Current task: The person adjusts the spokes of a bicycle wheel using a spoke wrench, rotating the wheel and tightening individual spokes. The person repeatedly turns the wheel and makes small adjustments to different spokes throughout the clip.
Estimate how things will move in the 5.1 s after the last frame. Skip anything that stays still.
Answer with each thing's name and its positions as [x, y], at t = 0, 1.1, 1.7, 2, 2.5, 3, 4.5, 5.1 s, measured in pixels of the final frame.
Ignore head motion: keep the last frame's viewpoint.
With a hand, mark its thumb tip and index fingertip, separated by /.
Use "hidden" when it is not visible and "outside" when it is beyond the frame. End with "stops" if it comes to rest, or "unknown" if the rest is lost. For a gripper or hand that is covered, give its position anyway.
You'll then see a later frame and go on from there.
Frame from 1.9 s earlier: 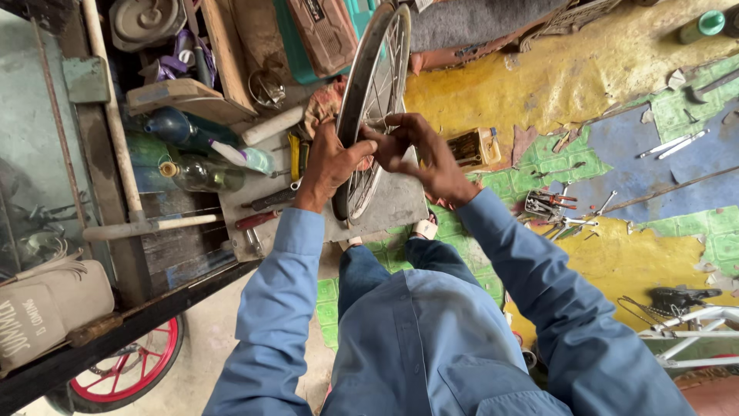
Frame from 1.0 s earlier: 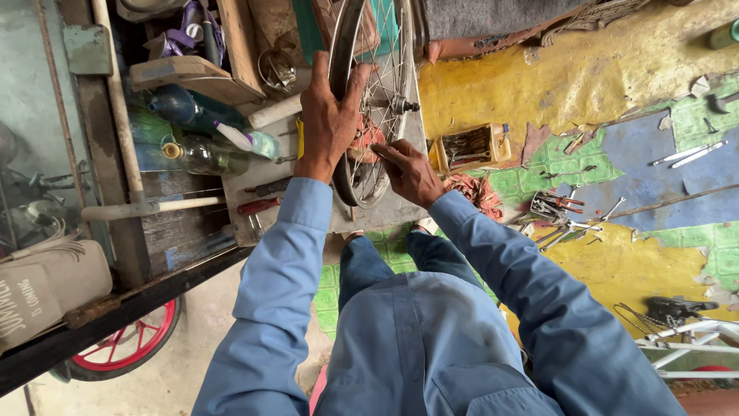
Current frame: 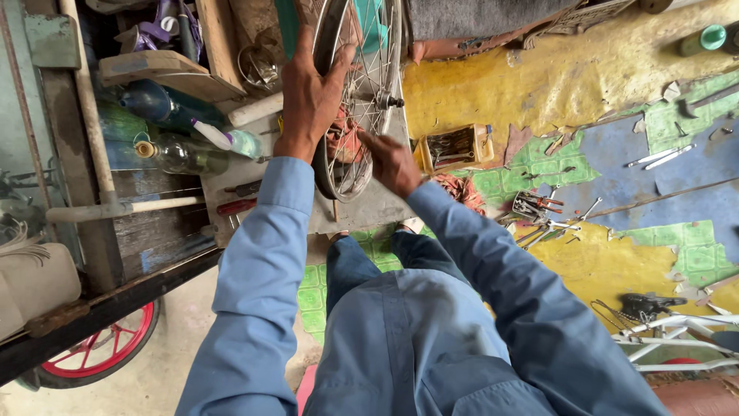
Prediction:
spoked bicycle wheel: [359, 97] [369, 97] [366, 99] [368, 100] [364, 99] [366, 99] [372, 91] [391, 90]
small brown hand tool: [361, 135] [369, 157] [346, 145] [351, 149] [340, 161] [383, 111] [358, 125] hidden
left hand: [350, 47]/[332, 39] [372, 45]/[353, 38] [365, 47]/[343, 38] [368, 48]/[347, 39] [364, 46]/[322, 15] [366, 53]/[334, 28] [371, 44]/[345, 32] [402, 79]/[369, 38]
right hand: [370, 162]/[356, 146] [384, 167]/[362, 146] [365, 163]/[343, 140] [365, 163]/[341, 144] [362, 166]/[341, 145] [379, 128]/[375, 109] [356, 126]/[356, 127] [370, 136]/[368, 128]

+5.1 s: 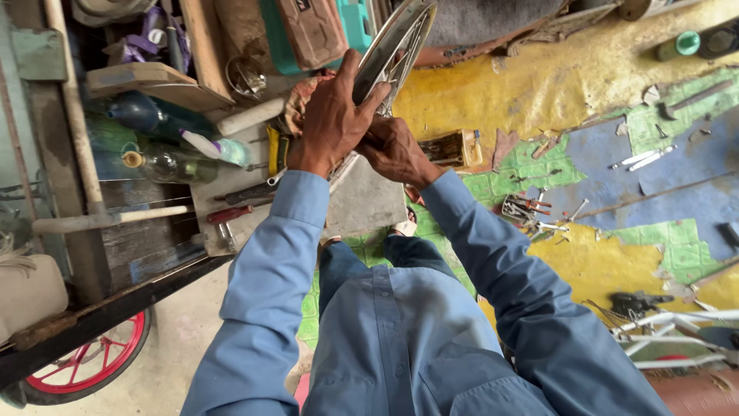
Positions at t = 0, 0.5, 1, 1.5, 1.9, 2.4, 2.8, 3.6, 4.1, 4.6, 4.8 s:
spoked bicycle wheel: [376, 98] [370, 99] [363, 103] [364, 106] [372, 101] [363, 103] [362, 102] [356, 105] [364, 102] stops
small brown hand tool: hidden hidden hidden hidden [368, 129] [363, 121] [368, 86] [348, 79] [380, 59] [375, 60] [384, 94]
left hand: [386, 88]/[354, 48] [380, 84]/[346, 51] [364, 66]/[331, 42] [369, 65]/[334, 34] [383, 81]/[355, 54] [373, 68]/[342, 38] [357, 56]/[342, 46] [332, 57]/[330, 56] [345, 78]/[345, 66] [346, 73]/[340, 59] [348, 70]/[347, 65]
right hand: [358, 143]/[355, 135] [363, 138]/[356, 130] [354, 133]/[347, 126] [352, 133]/[349, 130] [369, 135]/[356, 125] [366, 132]/[355, 114] [370, 95]/[364, 79] [354, 94]/[348, 75] [383, 63]/[375, 53] [380, 73]/[373, 67] [383, 97]/[371, 84]

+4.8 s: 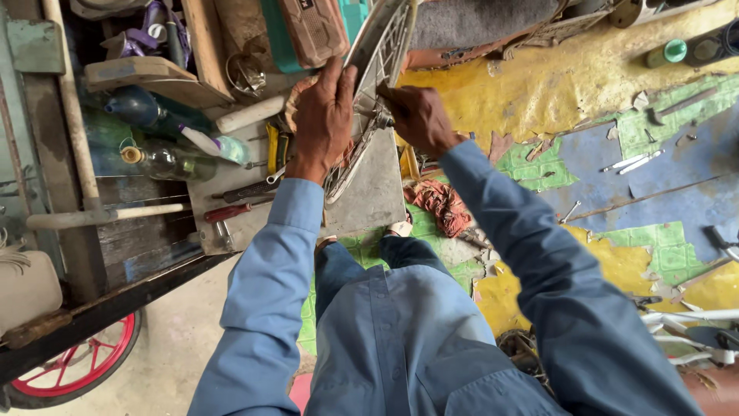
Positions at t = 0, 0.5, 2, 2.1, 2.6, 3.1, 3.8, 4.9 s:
small brown hand tool: [386, 94] [388, 86] [389, 75] [384, 87] [368, 82] [384, 91] [372, 105] [358, 136]
left hand: [352, 68]/[350, 64] [372, 57]/[362, 71] [357, 44]/[352, 62] [354, 48]/[354, 64] [353, 64]/[355, 66] [361, 60]/[355, 72] [338, 67]/[341, 65] [349, 79]/[345, 71]
right hand: [384, 97]/[373, 84] [402, 86]/[385, 74] [396, 88]/[388, 82] [384, 97]/[378, 88] [383, 98]/[363, 85] [390, 101]/[383, 87] [373, 123]/[367, 100] [367, 145]/[351, 138]

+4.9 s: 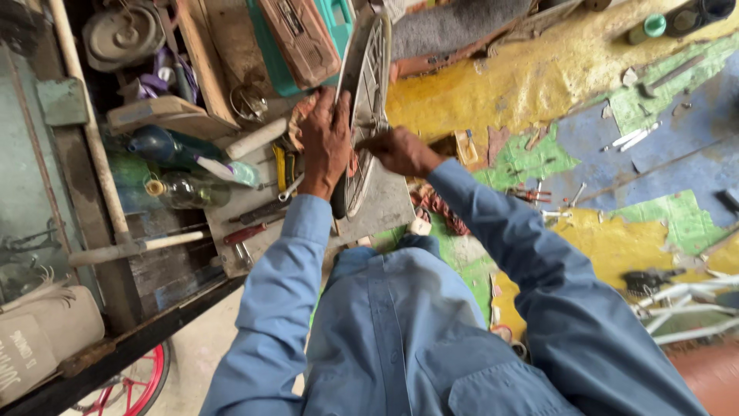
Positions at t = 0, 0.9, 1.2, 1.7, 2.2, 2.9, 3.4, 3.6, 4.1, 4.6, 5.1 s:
small brown hand tool: [360, 146] [346, 147] [346, 147] [352, 167] [340, 176] [365, 130] [342, 165] [352, 150] [344, 172] [370, 132] [355, 190]
left hand: [346, 93]/[341, 86] [331, 78]/[339, 83] [325, 72]/[334, 83] [330, 72]/[336, 84] [324, 73]/[336, 74] [320, 68]/[327, 78] [322, 69]/[329, 81] [324, 70]/[328, 85] [329, 74]/[335, 80] [324, 69]/[328, 85] [335, 73]/[337, 87]
right hand: [370, 153]/[354, 149] [363, 173]/[346, 141] [364, 175]/[349, 146] [369, 175]/[346, 159] [368, 191]/[340, 172] [376, 154]/[363, 129] [361, 176]/[340, 154] [363, 166]/[344, 154] [362, 179]/[342, 167] [378, 158]/[370, 129] [366, 185]/[349, 179]

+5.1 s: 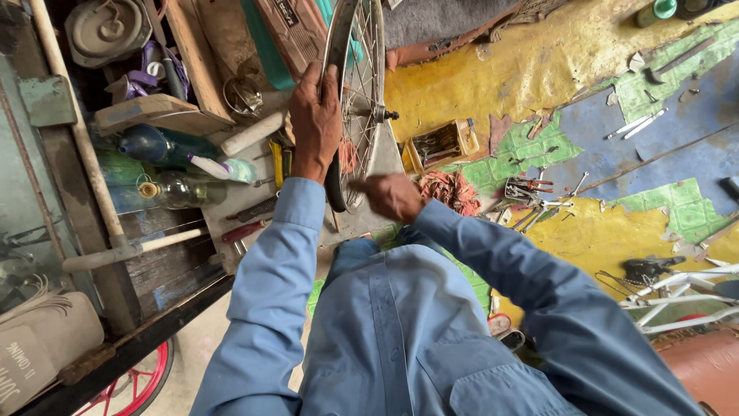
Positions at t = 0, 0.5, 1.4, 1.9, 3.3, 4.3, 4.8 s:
small brown hand tool: [354, 186] [369, 165] [370, 181] [372, 170] [373, 150] [349, 193] [382, 130]
left hand: [331, 67]/[334, 82] [348, 74]/[345, 67] [332, 52]/[335, 46] [336, 44]/[338, 44] [328, 60]/[333, 74] [340, 74]/[341, 81] [345, 68]/[326, 46]
right hand: [366, 181]/[348, 175] [375, 166]/[365, 173] [389, 180]/[364, 170] [388, 179]/[363, 158] [369, 159]/[364, 152] [345, 179]/[341, 185] [381, 143]/[381, 132]

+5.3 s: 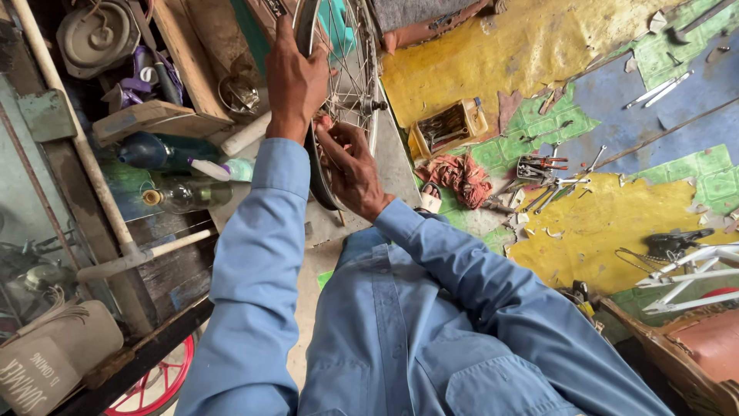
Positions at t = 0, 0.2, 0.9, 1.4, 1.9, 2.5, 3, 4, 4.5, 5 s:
small brown hand tool: [321, 128] [348, 115] [321, 133] [330, 123] [329, 139] [357, 136] [353, 136] [348, 144] [330, 177] [354, 148]
left hand: [319, 43]/[294, 16] [319, 38]/[295, 18] [313, 35]/[293, 21] [315, 35]/outside [328, 57]/[299, 25] [324, 53]/[295, 22] [327, 53]/[301, 17] [310, 43]/[279, 4] [314, 55]/[298, 24] [311, 62]/[285, 30]
right hand: [342, 153]/[326, 124] [350, 136]/[339, 110] [322, 162]/[319, 129] [339, 160]/[321, 132] [356, 143]/[332, 133] [380, 141]/[355, 129] [371, 146]/[347, 135] [362, 175]/[343, 158] [357, 181]/[333, 163] [362, 158]/[344, 157]

